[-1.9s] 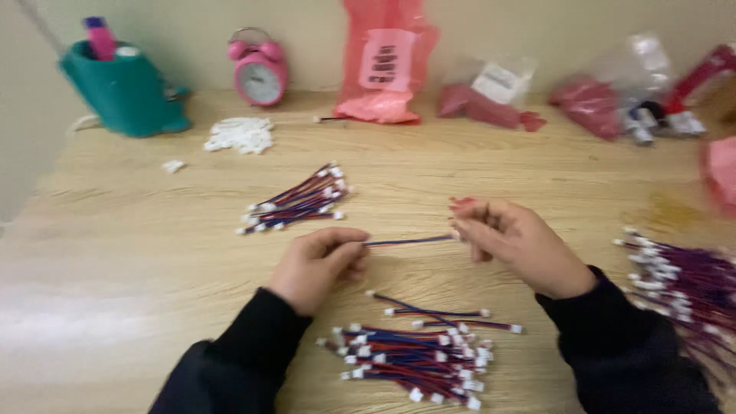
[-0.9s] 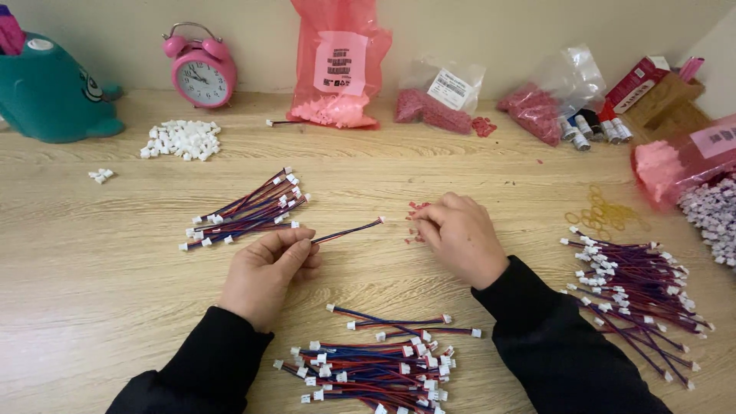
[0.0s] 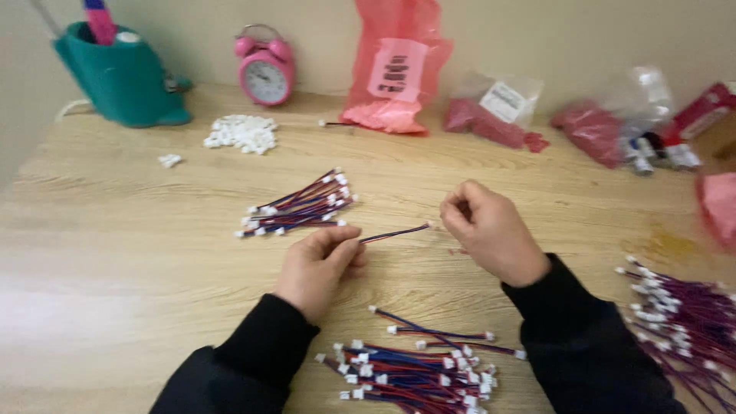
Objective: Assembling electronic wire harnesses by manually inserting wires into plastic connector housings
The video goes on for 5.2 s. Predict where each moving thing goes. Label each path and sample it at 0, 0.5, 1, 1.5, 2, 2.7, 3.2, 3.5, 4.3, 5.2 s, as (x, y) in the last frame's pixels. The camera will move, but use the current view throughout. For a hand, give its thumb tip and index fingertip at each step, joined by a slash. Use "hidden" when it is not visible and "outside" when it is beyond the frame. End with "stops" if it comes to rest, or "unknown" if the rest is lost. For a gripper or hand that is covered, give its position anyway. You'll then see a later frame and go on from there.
red and blue wire harness with white connectors: (389, 235) (362, 242) (375, 241) (380, 239) (377, 245) (386, 249) (385, 245) (308, 225) (321, 233) (321, 233)
red and blue wire harness with white connectors: (419, 329) (419, 329) (419, 329) (419, 329) (419, 329) (419, 329) (419, 329) (419, 329) (385, 277) (388, 246)
left hand: (356, 242)/(358, 233) (350, 237)/(354, 229) (352, 239)/(348, 226) (354, 243)/(349, 226) (351, 243)/(344, 226) (355, 252)/(351, 228) (355, 245)/(353, 222) (303, 217)/(299, 203) (351, 258)/(357, 254) (341, 248)/(346, 242)
right hand: (443, 208)/(446, 208) (359, 255)/(355, 239) (367, 243)/(362, 238) (363, 244)/(362, 232) (360, 246)/(358, 244) (365, 251)/(362, 248) (368, 250)/(359, 244) (390, 266)/(391, 261) (427, 287)/(428, 291) (432, 230)/(437, 232)

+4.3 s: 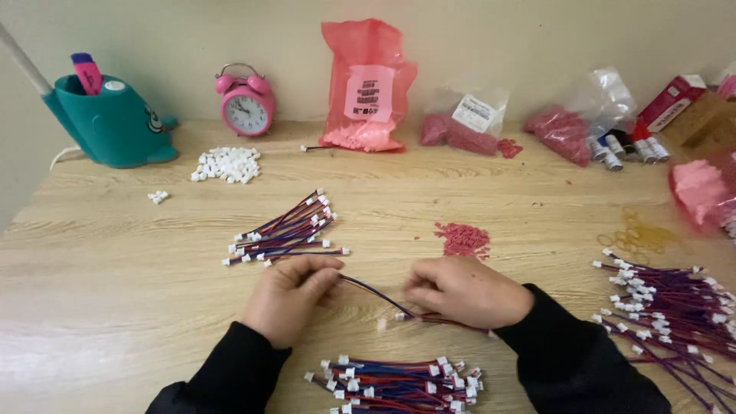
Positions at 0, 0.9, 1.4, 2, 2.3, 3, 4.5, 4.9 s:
red and blue wire harness with white connectors: (369, 289) (372, 259) (364, 248) (358, 254) (359, 254) (360, 251) (354, 258) (361, 257)
left hand: (336, 273)/(342, 268) (326, 264)/(332, 258) (324, 257)/(327, 250) (331, 256)/(332, 249) (330, 256)/(332, 249) (332, 257)/(326, 247) (332, 258)/(326, 241) (330, 258)/(325, 240)
right hand: (410, 295)/(412, 299) (414, 239)/(420, 240) (421, 215)/(424, 219) (369, 257)/(365, 252) (372, 252)/(361, 242) (354, 254)/(350, 251) (334, 258)/(336, 255) (336, 261)/(332, 258)

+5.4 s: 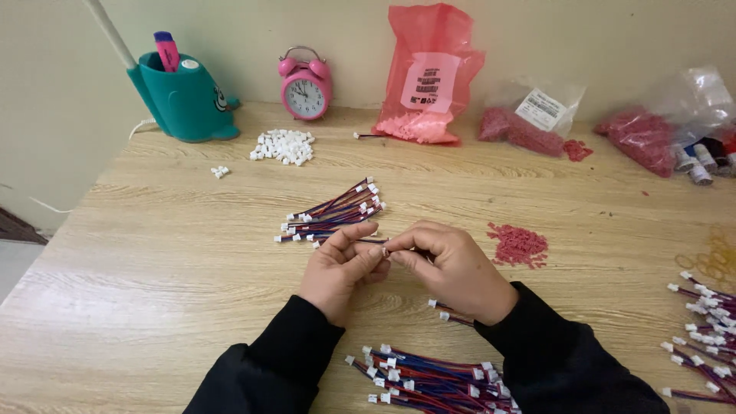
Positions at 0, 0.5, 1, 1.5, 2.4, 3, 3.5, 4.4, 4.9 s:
red and blue wire harness with white connectors: (416, 252) (419, 255) (354, 236) (356, 238) (356, 238) hidden hidden hidden hidden
red and blue wire harness with white connectors: (451, 309) (451, 309) (465, 310) (464, 296) (428, 262) (427, 266) (426, 265) (408, 254) (420, 242)
left hand: (381, 249)/(375, 227) (389, 252)/(387, 233) (331, 223)/(319, 199) (406, 278)/(414, 275) (386, 251)/(387, 245) (388, 253)/(388, 246) (387, 251)/(387, 245) (386, 249)/(385, 242) (382, 247)/(379, 233)
right hand: (394, 251)/(386, 249) (396, 259)/(389, 256) (462, 323)/(470, 308) (474, 272)/(470, 274) (491, 245)/(493, 246) (467, 255)/(472, 252) (474, 239)/(476, 238) (424, 253)/(413, 237) (400, 253)/(394, 245)

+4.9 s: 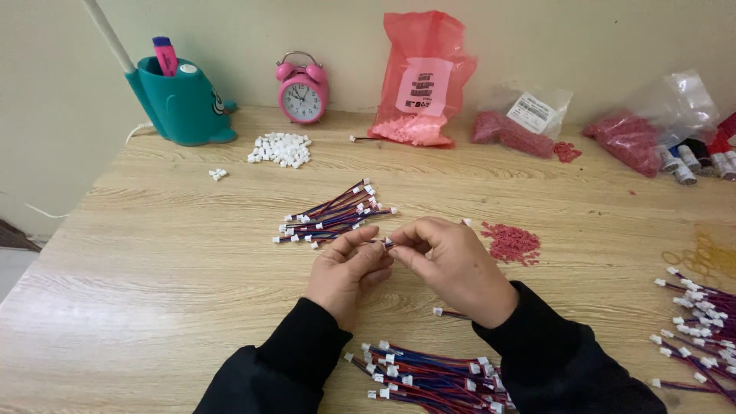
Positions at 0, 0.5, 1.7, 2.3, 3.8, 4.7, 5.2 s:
red and blue wire harness with white connectors: (416, 239) (417, 249) (420, 249) (354, 239) stops
red and blue wire harness with white connectors: (459, 315) (459, 315) (459, 315) (464, 307) (440, 282) (440, 280) (425, 261)
left hand: (379, 246)/(376, 232) (385, 252)/(381, 230) (385, 251)/(386, 228) (338, 229)/(339, 211) (396, 265)/(404, 264) (397, 268)/(403, 264) (389, 258)/(394, 247)
right hand: (397, 251)/(391, 242) (391, 254)/(386, 248) (399, 257)/(393, 255) (458, 308)/(466, 307) (472, 232)/(482, 238) (473, 224)/(479, 233) (425, 237)/(419, 221)

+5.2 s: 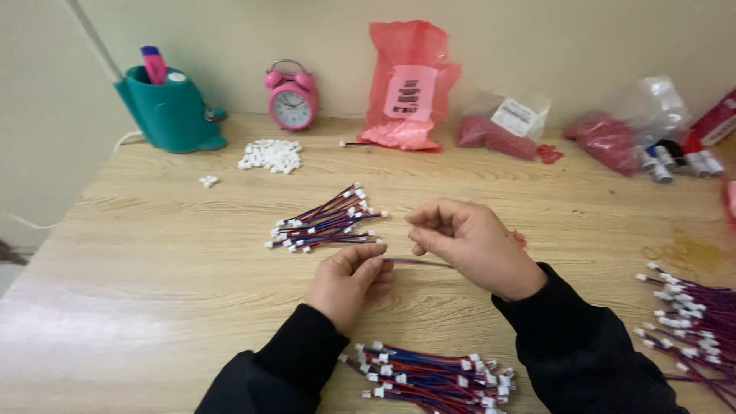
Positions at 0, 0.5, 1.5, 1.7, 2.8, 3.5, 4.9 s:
red and blue wire harness with white connectors: (414, 261) (392, 253) (396, 255) (404, 254) (375, 241) (343, 241) (345, 241)
red and blue wire harness with white connectors: hidden hidden hidden hidden hidden (416, 361) (415, 268)
left hand: (380, 260)/(384, 249) (374, 253)/(376, 243) (371, 253)/(368, 240) (368, 252)/(364, 236) (336, 234)/(330, 213) (314, 226)/(305, 210) (377, 269)/(382, 258)
right hand: (413, 237)/(407, 222) (387, 253)/(384, 247) (376, 253)/(371, 253) (385, 252)/(378, 250) (408, 263)/(396, 249) (414, 370)/(430, 357) (457, 256)/(464, 255)

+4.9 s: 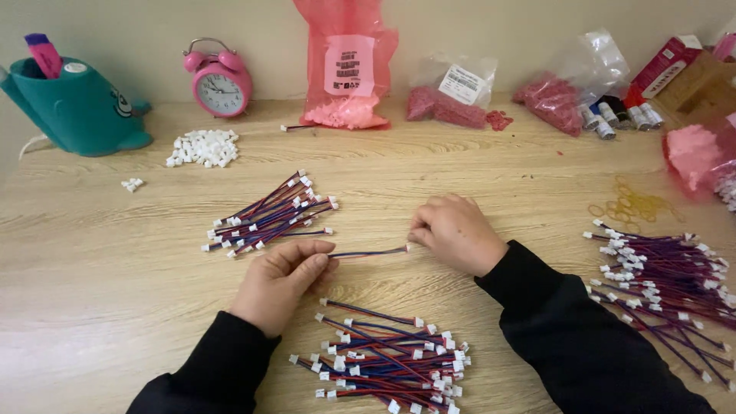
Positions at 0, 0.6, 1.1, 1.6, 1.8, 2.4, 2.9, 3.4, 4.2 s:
red and blue wire harness with white connectors: (367, 253) (345, 238) (344, 234) (349, 241) (358, 238) (359, 243) (361, 244) (363, 250) (367, 248)
left hand: (326, 260)/(332, 247) (330, 240)/(331, 232) (326, 239)/(323, 226) (329, 242)/(324, 224) (330, 244)/(326, 224) (327, 245)/(321, 222) (324, 243)/(318, 221) (328, 249)/(324, 224) (328, 251)/(322, 220)
right hand: (411, 235)/(417, 233) (350, 241)/(345, 234) (340, 242)/(333, 235) (326, 247)/(322, 243) (330, 248)/(329, 241) (329, 247)/(325, 246) (333, 248)/(323, 245) (338, 253)/(326, 250) (336, 254)/(324, 252)

